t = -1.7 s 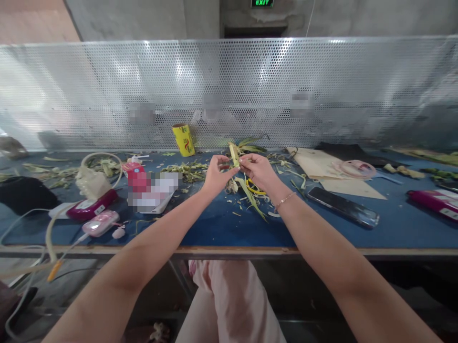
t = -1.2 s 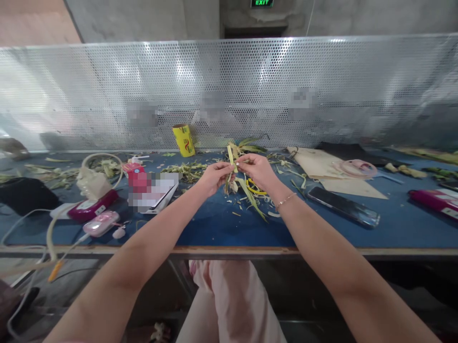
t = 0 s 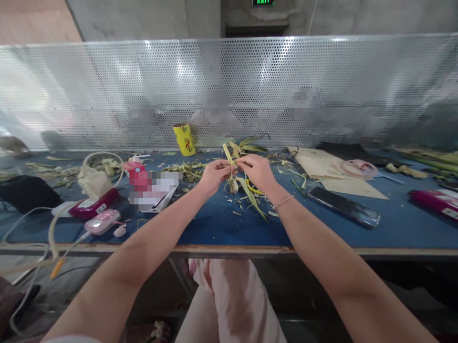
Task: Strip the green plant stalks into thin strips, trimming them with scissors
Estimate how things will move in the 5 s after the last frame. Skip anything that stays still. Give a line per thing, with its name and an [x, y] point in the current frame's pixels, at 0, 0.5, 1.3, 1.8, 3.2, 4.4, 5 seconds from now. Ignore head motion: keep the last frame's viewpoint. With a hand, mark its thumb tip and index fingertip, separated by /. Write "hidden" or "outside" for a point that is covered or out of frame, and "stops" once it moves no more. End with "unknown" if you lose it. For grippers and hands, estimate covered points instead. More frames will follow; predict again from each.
left hand: [237, 167]/[232, 166] [235, 162]/[232, 165] [233, 161]/[232, 164] [234, 163]/[229, 163] [230, 168]/[232, 163] [234, 172]/[230, 170] [231, 175]/[231, 169]

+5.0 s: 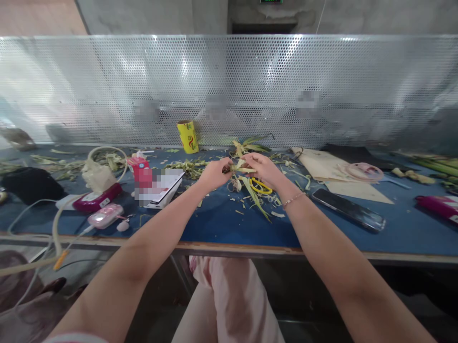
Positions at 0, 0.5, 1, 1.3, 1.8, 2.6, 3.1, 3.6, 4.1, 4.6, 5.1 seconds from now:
folded pale green leaf strips: [240, 169] [238, 169] [245, 182] stops
right hand: [243, 159]/[241, 161] [241, 168]/[241, 161] [243, 168]/[238, 164] [239, 165]/[236, 168] [237, 168]/[237, 168] stops

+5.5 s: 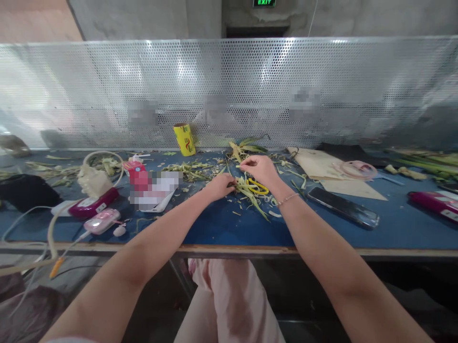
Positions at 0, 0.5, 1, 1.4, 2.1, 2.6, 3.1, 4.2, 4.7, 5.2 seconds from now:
folded pale green leaf strips: [240, 185] [230, 168] [232, 159] [230, 163] [230, 162] [235, 160] [236, 163] [235, 168] [227, 169] [227, 170]
left hand: [233, 189]/[235, 187] [226, 173]/[227, 170] [235, 171]/[233, 165] [229, 171]/[233, 169] [226, 163]/[234, 169] [229, 169]/[236, 157] [229, 170]/[232, 160] [230, 166]/[230, 169] [218, 161]/[220, 164] [222, 163]/[218, 168]
right hand: [241, 167]/[240, 167] [246, 156]/[245, 157] [238, 161]/[237, 158] [235, 165]/[232, 164] [236, 163]/[236, 162] [247, 151]/[244, 150] [251, 149]/[251, 148] [247, 158]/[246, 157] [238, 161]/[235, 161] [236, 159]/[234, 158]

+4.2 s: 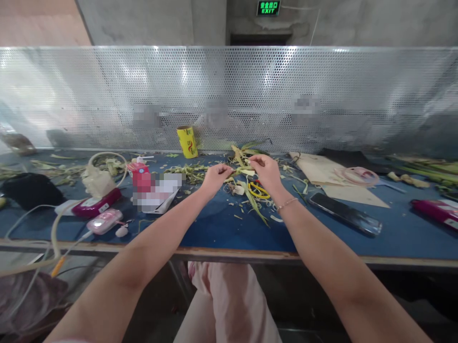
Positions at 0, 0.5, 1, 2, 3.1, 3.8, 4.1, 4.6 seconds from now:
folded pale green leaf strips: [238, 171] [230, 172] [230, 173] [230, 166] [229, 167] [231, 165] stops
left hand: [234, 170]/[233, 172] [222, 165]/[224, 167] [226, 166]/[221, 171] [230, 168]/[230, 174] [233, 169]/[236, 172] [236, 166]/[235, 168] stops
right hand: [251, 162]/[250, 161] [241, 165]/[239, 165] [240, 163]/[238, 162] [237, 165]/[234, 166] stops

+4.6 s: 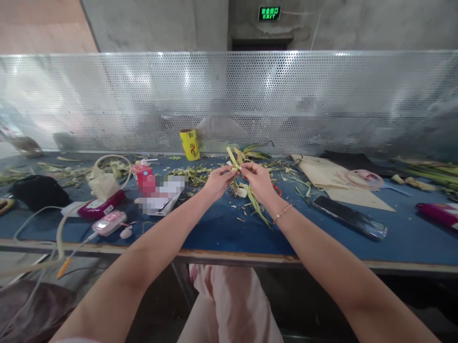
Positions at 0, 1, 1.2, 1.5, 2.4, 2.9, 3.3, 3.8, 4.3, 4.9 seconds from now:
folded pale green leaf strips: [235, 164] [234, 163] [234, 164] [233, 165] [232, 165] [233, 171] [234, 173] [233, 175] [237, 171] [221, 166]
left hand: [238, 171]/[237, 168] [239, 170]/[237, 167] [239, 170]/[237, 168] [239, 171]/[236, 168] [237, 169]/[235, 169] [237, 174]/[234, 175] [235, 179]/[233, 178] [234, 177]/[236, 178] [234, 177]/[233, 180] [223, 172]/[222, 175]
right hand: [240, 169]/[239, 166] [240, 169]/[239, 168] [238, 170]/[240, 168] [237, 171]/[241, 168] [235, 172]/[239, 169] [236, 173]/[236, 171] [238, 175]/[238, 177] [239, 174]/[239, 177] [235, 173]/[238, 175] [232, 190]/[237, 192]

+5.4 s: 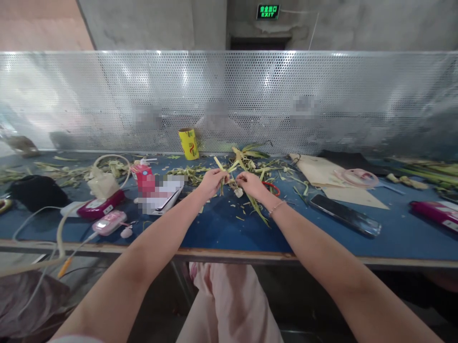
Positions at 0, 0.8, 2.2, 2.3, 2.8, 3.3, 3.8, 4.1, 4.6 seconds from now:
folded pale green leaf strips: [224, 170] [223, 169] [225, 169] [226, 169] [229, 170] [230, 169] [232, 169] [233, 169] [236, 169]
left hand: [229, 173]/[226, 176] [227, 175]/[224, 178] [230, 172]/[228, 174] [231, 171]/[229, 174] [235, 172]/[232, 172] [237, 170]/[233, 172] [237, 173]/[234, 173] stops
right hand: [239, 181]/[236, 182] [241, 175]/[236, 176] [233, 177]/[234, 175] [233, 176]/[232, 174] [234, 174]/[237, 172] stops

